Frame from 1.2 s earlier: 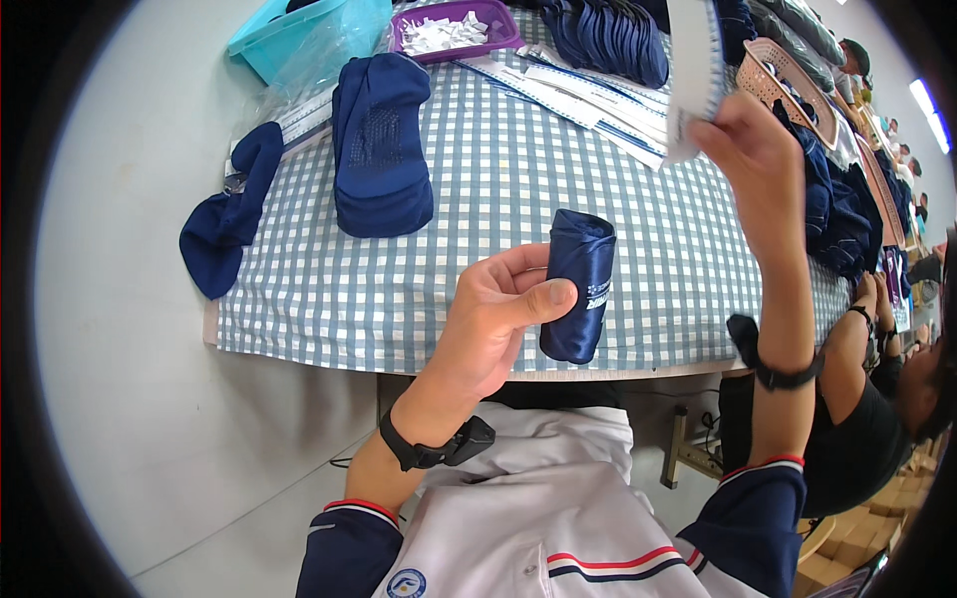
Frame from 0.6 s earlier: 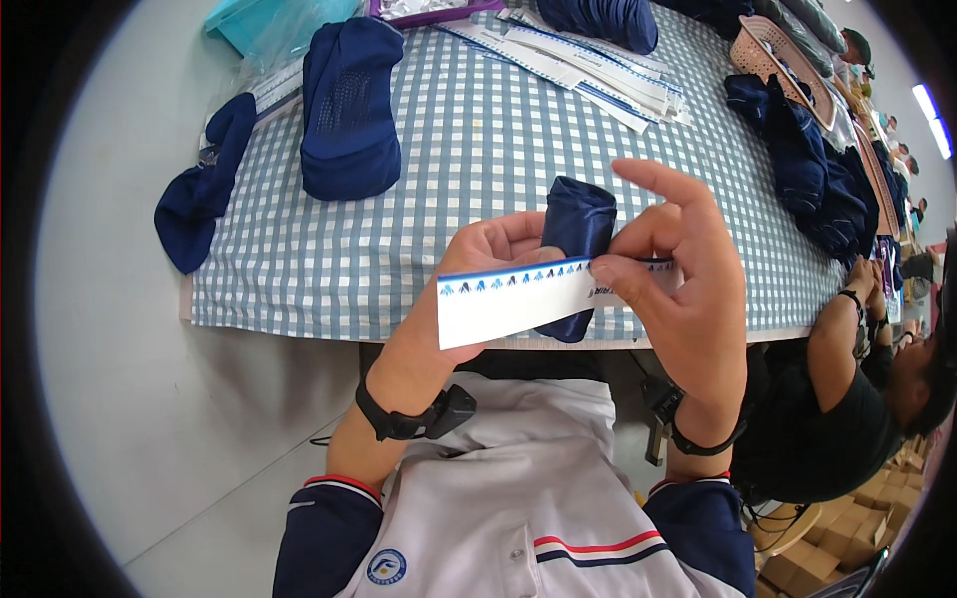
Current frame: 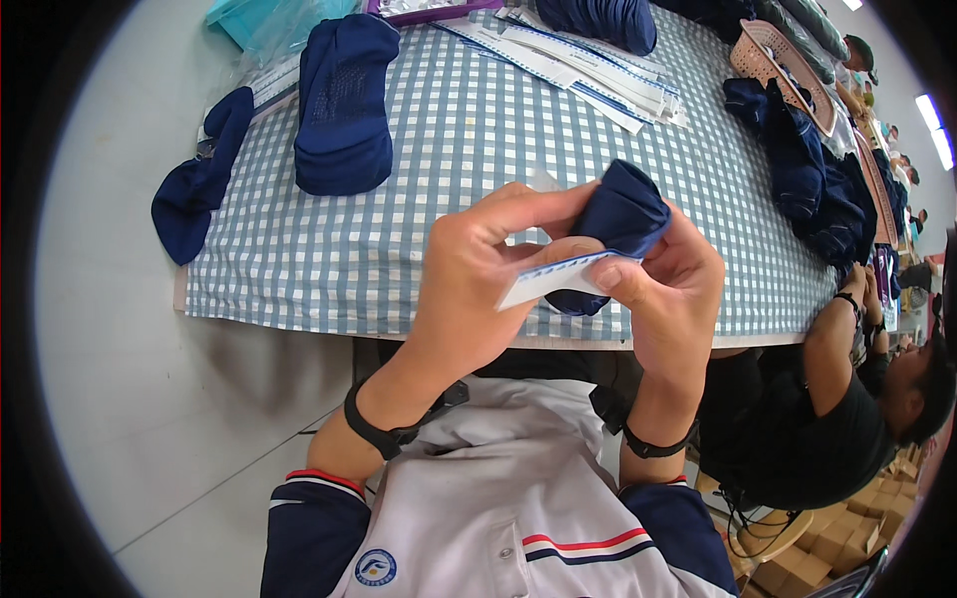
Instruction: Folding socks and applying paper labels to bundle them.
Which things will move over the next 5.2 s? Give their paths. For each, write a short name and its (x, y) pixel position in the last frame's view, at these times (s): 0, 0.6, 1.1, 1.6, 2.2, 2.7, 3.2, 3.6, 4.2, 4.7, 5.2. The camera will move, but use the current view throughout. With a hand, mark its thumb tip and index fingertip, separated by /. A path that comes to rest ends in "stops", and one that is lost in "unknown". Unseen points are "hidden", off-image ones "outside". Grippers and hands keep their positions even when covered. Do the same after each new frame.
rolled navy socks: (607, 236) (653, 263) (665, 279) (646, 235) (635, 237) (627, 286) (625, 300) (620, 289) (744, 264) (659, 266) outside
white paper label with blue trim: (565, 274) (631, 194) (676, 280) (654, 259) (638, 258) (618, 282) (600, 311) (594, 306) (754, 263) (658, 281) outside
small white adhesive backing strip: hidden hidden hidden hidden hidden hidden (592, 263) (542, 284) (547, 302) hidden hidden
left hand: (574, 269)/(586, 201) (663, 250)/(635, 221) (644, 265)/(640, 236) (586, 279)/(646, 216) (607, 286)/(625, 244) (578, 279)/(574, 264) (544, 281)/(561, 270) (537, 287)/(529, 287) (529, 289)/(526, 281) (606, 207)/(664, 144) outside
right hand: (583, 269)/(603, 194) (656, 301)/(668, 213) (681, 319)/(688, 221) (669, 259)/(636, 176) (672, 279)/(615, 188) (676, 306)/(636, 219) (650, 340)/(636, 228) (639, 325)/(613, 228) (784, 285)/(758, 222) (710, 277)/(639, 226) (671, 329)/(595, 269)

